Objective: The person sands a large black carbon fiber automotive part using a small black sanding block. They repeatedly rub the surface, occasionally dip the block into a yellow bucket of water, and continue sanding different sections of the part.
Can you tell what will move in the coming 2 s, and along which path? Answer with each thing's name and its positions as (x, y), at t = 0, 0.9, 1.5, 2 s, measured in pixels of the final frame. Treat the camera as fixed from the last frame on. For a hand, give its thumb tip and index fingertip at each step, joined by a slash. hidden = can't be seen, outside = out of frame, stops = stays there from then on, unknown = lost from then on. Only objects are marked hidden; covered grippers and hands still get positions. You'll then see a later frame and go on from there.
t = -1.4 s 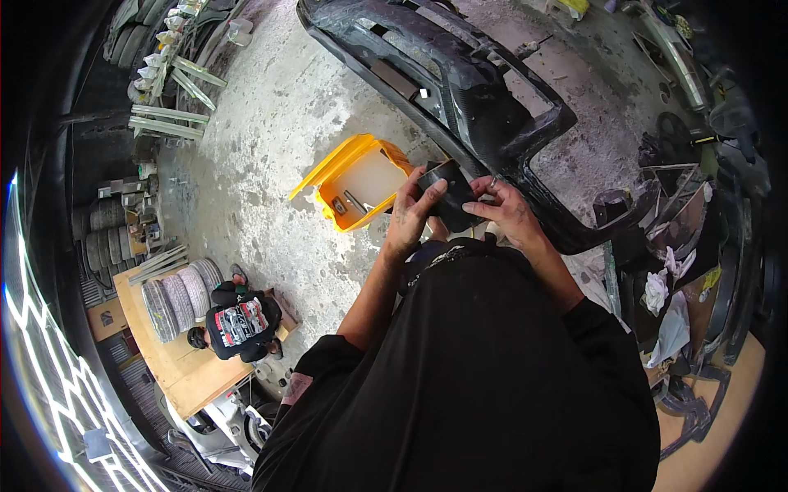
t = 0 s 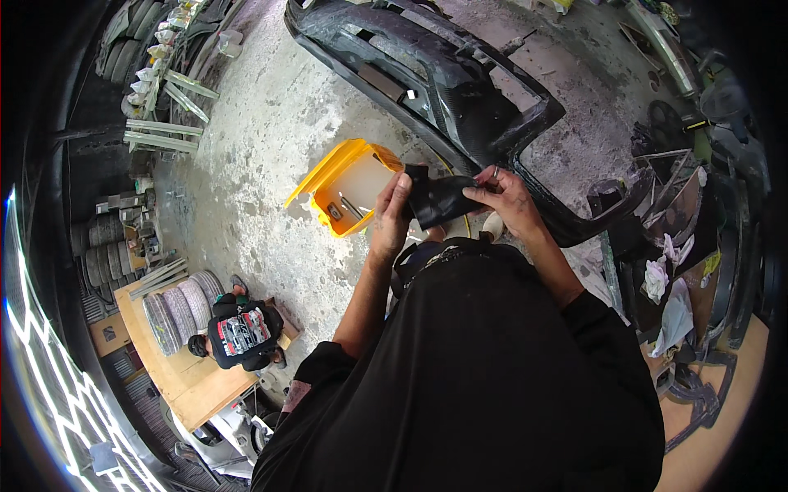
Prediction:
left hand: (409, 178)/(423, 171) (429, 189)/(445, 180) (423, 187)/(448, 188) (429, 187)/(449, 193)
right hand: (468, 190)/(473, 182) (462, 204)/(465, 189) (461, 203)/(453, 183) (463, 201)/(458, 180)

